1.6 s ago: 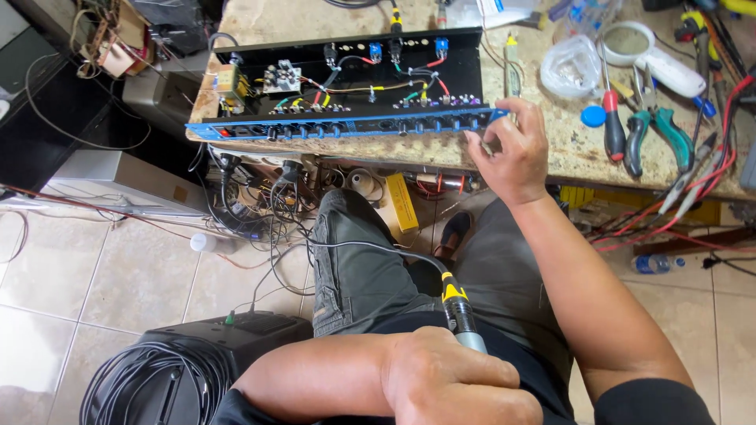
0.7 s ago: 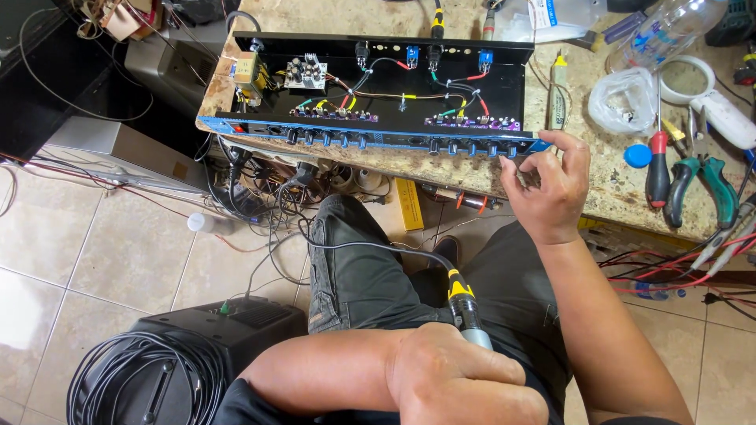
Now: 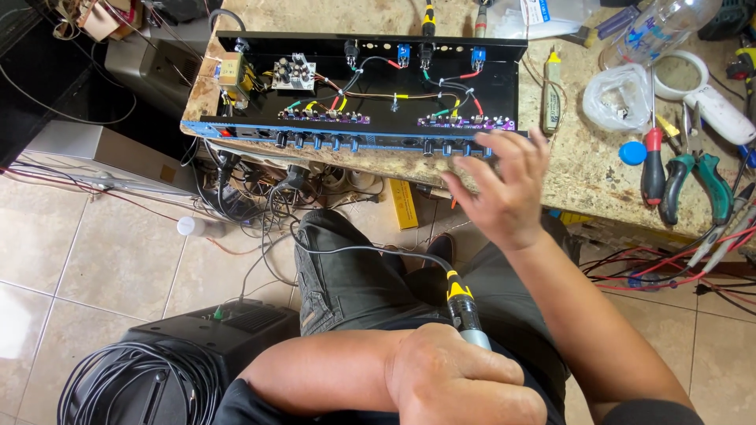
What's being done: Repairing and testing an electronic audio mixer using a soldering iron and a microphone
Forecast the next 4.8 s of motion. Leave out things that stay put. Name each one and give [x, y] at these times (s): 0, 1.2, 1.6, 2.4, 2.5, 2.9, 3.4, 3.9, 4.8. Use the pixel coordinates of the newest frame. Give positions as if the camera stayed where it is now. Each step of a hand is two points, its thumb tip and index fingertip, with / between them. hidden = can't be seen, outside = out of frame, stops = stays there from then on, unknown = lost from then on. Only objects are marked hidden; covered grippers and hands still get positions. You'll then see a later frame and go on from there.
silver wired microphone: [475, 339] [442, 326] [443, 323] [438, 311] [436, 307] [435, 304] [429, 305] stops
left hand: [524, 401]/[476, 419] [486, 397]/[446, 412] [493, 397]/[451, 411] [489, 383]/[456, 392] [480, 384]/[481, 386] [484, 377]/[480, 381] [466, 369]/[478, 374] [465, 377]/[482, 380] [459, 386]/[484, 384]
right hand: [439, 170]/[459, 162] [424, 147]/[424, 150] [418, 150]/[429, 148] [423, 149]/[428, 151] [423, 149]/[431, 149] [426, 151]/[435, 150] [430, 147]/[429, 153] [422, 149]/[434, 154] [420, 152]/[438, 150]

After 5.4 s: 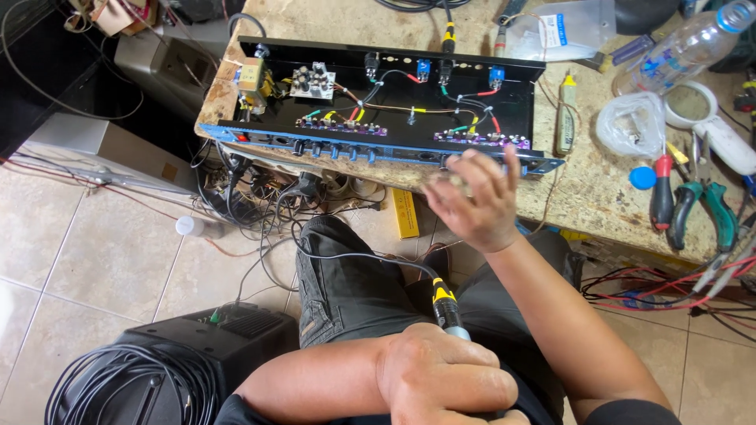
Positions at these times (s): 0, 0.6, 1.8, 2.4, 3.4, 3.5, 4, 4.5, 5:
silver wired microphone: [457, 333] [468, 335] [456, 346] [475, 338] [450, 353] [449, 351] [450, 342] stops
left hand: [508, 414]/[508, 413] [538, 418]/[481, 418] outside [520, 422]/[510, 419] outside outside outside/[475, 422] outside/[501, 420] [498, 424]/[503, 418]
right hand: [425, 178]/[437, 177] [434, 209]/[444, 209] [440, 169]/[445, 161] [524, 176]/[520, 171] [440, 166]/[437, 165] [436, 167]/[444, 164] stops

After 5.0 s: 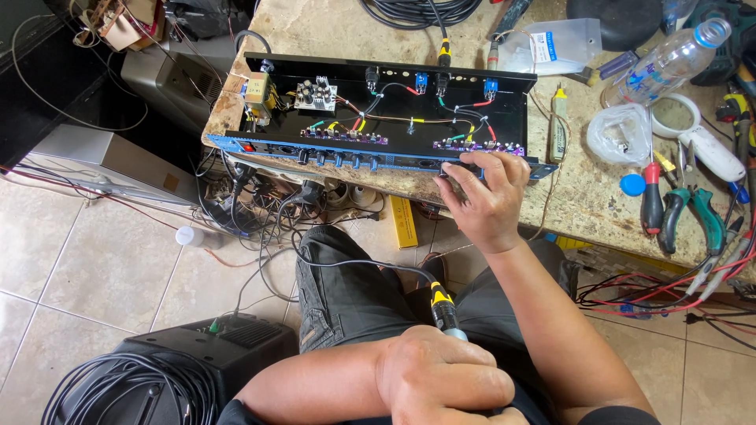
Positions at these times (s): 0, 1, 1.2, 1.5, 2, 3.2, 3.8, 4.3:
silver wired microphone: [454, 334] [458, 327] [463, 323] [466, 318] [468, 322] [472, 324] [464, 328] [456, 338]
left hand: [501, 413]/[506, 411] [507, 402]/[509, 402] [507, 398]/[515, 399] [511, 390]/[517, 394] [513, 399]/[522, 399] [526, 395]/[523, 397] [522, 398]/[507, 408] [514, 413]/[492, 424]
right hand: [438, 173]/[445, 171] [491, 197]/[503, 195] [512, 183]/[524, 181] [508, 179]/[523, 183] [516, 181]/[517, 177] [510, 177]/[522, 179] [527, 185]/[524, 185] [530, 187]/[523, 190]

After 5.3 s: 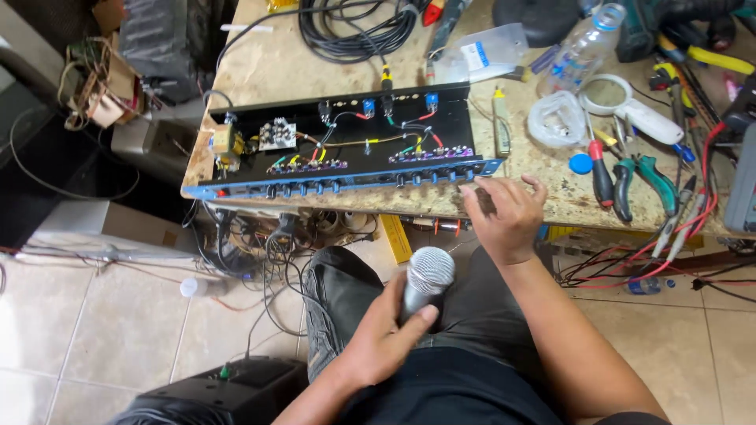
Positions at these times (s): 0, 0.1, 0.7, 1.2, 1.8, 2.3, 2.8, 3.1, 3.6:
silver wired microphone: [423, 289] [408, 282] [373, 278] [362, 298] [366, 356] [380, 297] [449, 326] [483, 340] [506, 359]
left hand: [433, 311]/[423, 279] [417, 307]/[411, 275] [388, 314]/[367, 257] [371, 328]/[346, 284] [354, 366]/[357, 315] [427, 352]/[454, 346] [510, 402]/[519, 402] outside/[512, 412] outside
right hand: [467, 183]/[475, 184] [468, 184]/[474, 185] [473, 185]/[473, 189] [476, 184]/[475, 188] [475, 181]/[478, 184] [472, 184]/[471, 185] [474, 186]/[475, 188] [475, 188]/[475, 188] [479, 194]/[478, 191]

